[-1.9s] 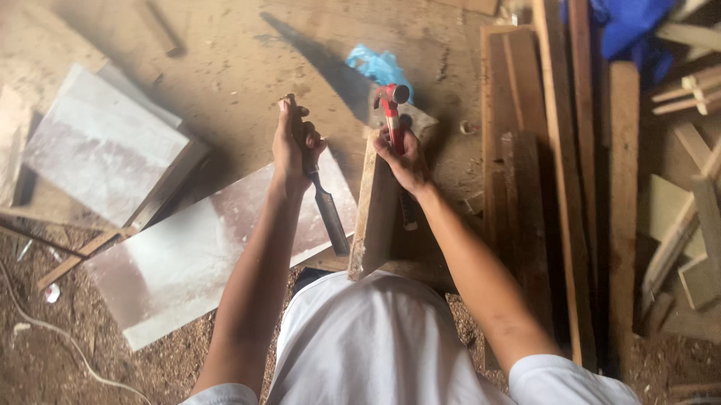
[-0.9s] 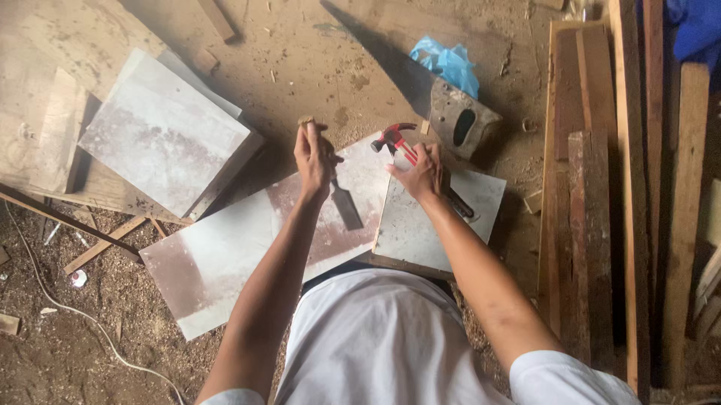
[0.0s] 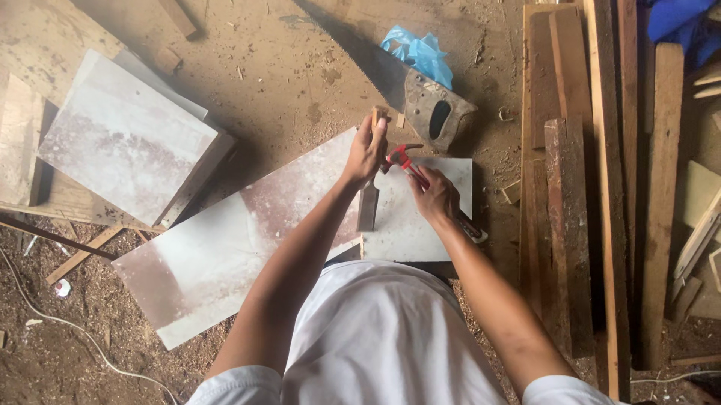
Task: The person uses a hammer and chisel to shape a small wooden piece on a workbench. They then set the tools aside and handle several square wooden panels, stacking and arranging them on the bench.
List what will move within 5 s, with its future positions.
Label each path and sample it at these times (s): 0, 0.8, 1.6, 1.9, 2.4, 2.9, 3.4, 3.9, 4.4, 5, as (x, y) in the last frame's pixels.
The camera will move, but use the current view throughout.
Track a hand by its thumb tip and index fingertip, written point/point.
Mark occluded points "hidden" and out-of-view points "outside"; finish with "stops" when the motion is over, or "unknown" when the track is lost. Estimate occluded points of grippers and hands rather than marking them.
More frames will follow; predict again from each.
wood-handled chisel: (372, 171) (373, 177) (352, 186) (356, 183) (389, 163) (413, 149) (377, 153) (388, 165) (401, 141) (415, 147)
red claw hammer: (433, 191) (448, 194) (470, 199) (475, 199) (497, 201) (494, 203) (496, 205) (492, 177) (494, 174) (486, 189)
white square panel: (417, 209) (417, 209) (427, 209) (431, 208) (443, 193) (468, 187) (461, 183) (452, 170) (466, 163) (469, 170)
left hand: (382, 121)/(389, 120) (385, 159)/(374, 149) (356, 162)/(344, 161) (363, 164)/(350, 165) (400, 153)/(390, 151) (425, 139)/(411, 134) (385, 149)/(371, 148) (396, 154)/(382, 151) (414, 139)/(401, 129) (429, 146)/(418, 138)
right hand: (410, 178)/(420, 170) (424, 191)/(444, 171) (456, 191)/(471, 188) (463, 192)/(470, 182) (486, 194)/(496, 186) (480, 193)/(490, 186) (483, 199)/(496, 195) (475, 168)/(490, 159) (480, 168)/(493, 156) (465, 173)/(485, 159)

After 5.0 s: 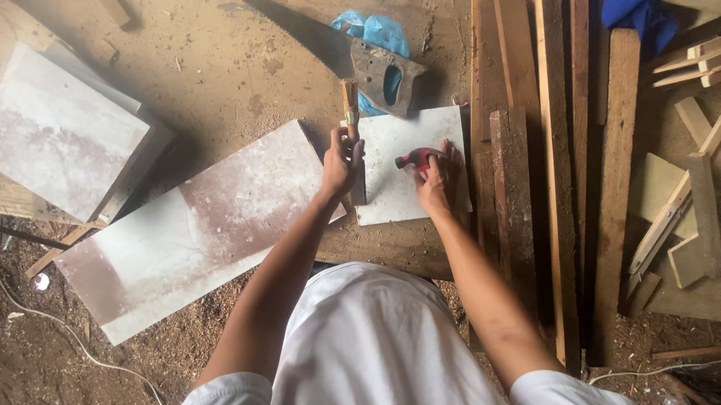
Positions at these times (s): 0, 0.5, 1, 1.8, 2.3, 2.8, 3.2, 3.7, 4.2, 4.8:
wood-handled chisel: (354, 143) (335, 149) (329, 146) (335, 152) (272, 147) (279, 153) (279, 154) (272, 149) (272, 149) (264, 145)
white square panel: (410, 165) (406, 164) (406, 164) (406, 164) (406, 164) (406, 164) (406, 164) (405, 163) (374, 157) (265, 175)
left hand: (361, 143)/(349, 135) (329, 114)/(335, 133) (317, 114)/(330, 132) (329, 122)/(339, 140) (255, 118)/(270, 126) (286, 154)/(272, 148) (335, 178)/(323, 159) (369, 172)/(347, 160) (335, 151)/(335, 160) (211, 193)/(227, 196)
right hand: (411, 167)/(432, 153) (390, 183)/(413, 153) (373, 193)/(373, 167) (379, 185)/(375, 164) (351, 209)/(368, 169) (344, 177)/(351, 139) (369, 151)/(376, 131) (430, 190)/(456, 176) (429, 185)/(439, 178) (347, 163)/(357, 177)

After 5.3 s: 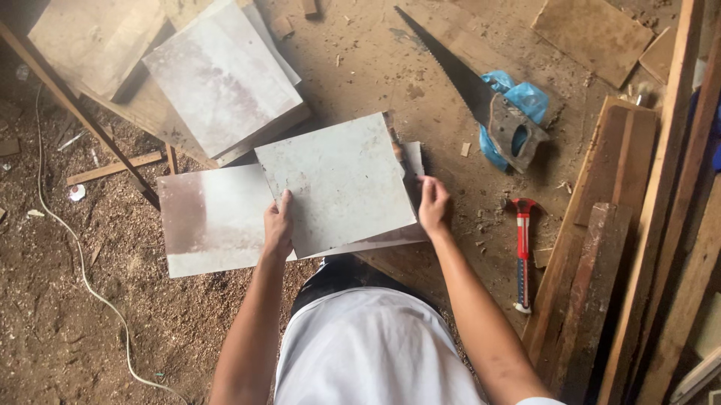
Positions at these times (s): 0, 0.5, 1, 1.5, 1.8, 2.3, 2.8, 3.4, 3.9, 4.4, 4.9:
wood-handled chisel: (398, 152) (412, 152) (439, 156) (445, 140) stops
white square panel: (337, 185) (319, 201) (326, 200) (335, 193) (341, 188) (361, 177) (367, 156) (379, 169) (371, 177) (381, 179) (389, 183)
long stained white board: (265, 216) (265, 216) (265, 216) (281, 220) (292, 218) (430, 219) (496, 153) (510, 106) (529, 82) (520, 72) (520, 72)
left hand: (289, 192)/(297, 195) (272, 204)/(280, 210) (281, 199)/(286, 201) (295, 202)/(285, 208) (300, 200)/(298, 203) (310, 188)/(317, 197) (323, 174)/(327, 187) (342, 178)/(347, 188) (337, 183)/(341, 190) (345, 182)/(350, 191) (344, 186)/(340, 188)
right hand: (423, 185)/(421, 182) (416, 183)/(433, 176) (419, 196)/(430, 199) (414, 180)/(438, 194) (427, 173)/(445, 185) (569, 214)/(565, 225) (617, 246)/(591, 251) (555, 204)/(532, 195) (570, 140)/(542, 146) (471, 195)/(477, 190) (447, 200)/(446, 219)

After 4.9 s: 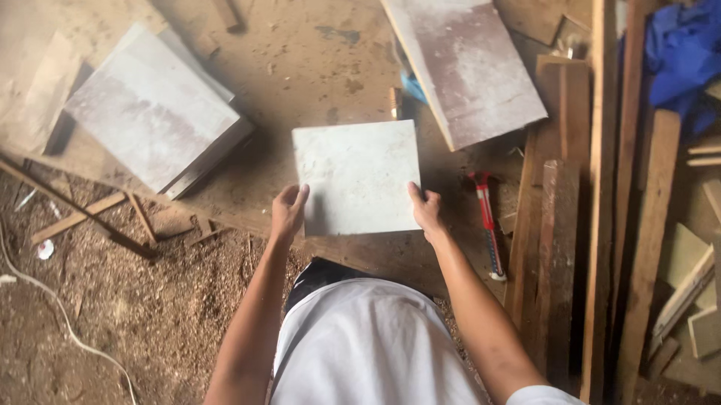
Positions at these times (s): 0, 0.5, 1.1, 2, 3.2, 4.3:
white square panel: (357, 178) (374, 119) (363, 97) (327, 73) (327, 73) (358, 135)
brown-stained square panel: (152, 107) (152, 107) (168, 117) (366, 169) (338, 132) (344, 149)
left hand: (306, 189)/(304, 192) (173, 206)/(162, 212) (181, 183)/(176, 183) (296, 211)/(297, 208) (304, 143)/(293, 147) (277, 157)/(270, 129)
right hand: (411, 187)/(414, 206) (394, 150)/(403, 158) (353, 162)/(381, 150) (418, 163)/(435, 182) (365, 107)/(392, 83) (379, 152)/(405, 129)

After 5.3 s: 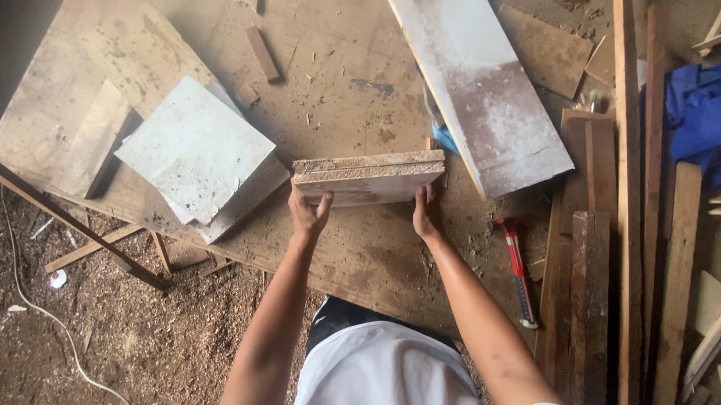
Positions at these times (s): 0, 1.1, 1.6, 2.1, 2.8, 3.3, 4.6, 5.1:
white square panel: (368, 162) hidden (346, 183) (345, 184) (381, 182) (411, 180) (424, 174) hidden
brown-stained square panel: (367, 183) (374, 185) (391, 185) (392, 183) (373, 182) (365, 186) (369, 178) (370, 176)
left hand: (330, 188)/(309, 167) (328, 182)/(317, 169) (350, 188)/(350, 169) (344, 186)/(346, 168) (332, 185)/(320, 180) (332, 194)/(336, 187) (324, 181)/(324, 173) (326, 175)/(315, 159)
right hand: (422, 188)/(418, 183) (421, 171)/(428, 162) (432, 182)/(426, 179) (435, 181)/(430, 174) (433, 172)/(433, 156) (413, 177)/(419, 149) (433, 174)/(419, 162) (412, 172)/(425, 166)

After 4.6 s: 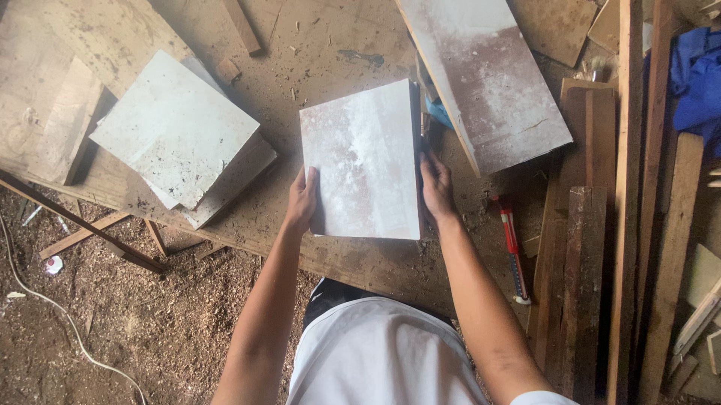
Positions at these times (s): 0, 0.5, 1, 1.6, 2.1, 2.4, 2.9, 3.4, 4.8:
white square panel: (417, 158) hidden hidden hidden hidden hidden (365, 132) (365, 132) hidden
brown-stained square panel: (360, 163) (362, 162) (362, 165) (360, 166) (362, 143) (365, 92) (369, 68) stops
stack of white square panels: (180, 135) (180, 135) (180, 135) (180, 135) (180, 135) (180, 135) (180, 135) (178, 136) (280, 185)
left hand: (313, 168)/(314, 159) (315, 161)/(303, 145) (316, 165)/(307, 155) (313, 173)/(308, 171) (330, 179)/(303, 163) (332, 139)/(305, 119) (174, 176)/(141, 192) (180, 181)/(167, 191) (261, 235)/(234, 213)
right hand: (424, 157)/(409, 145) (405, 156)/(418, 149) (399, 160)/(415, 150) (387, 197)/(427, 161) (386, 200)/(411, 156) (389, 152)/(409, 114) (274, 140)/(284, 113) (238, 130)/(261, 116) (347, 182)/(354, 178)

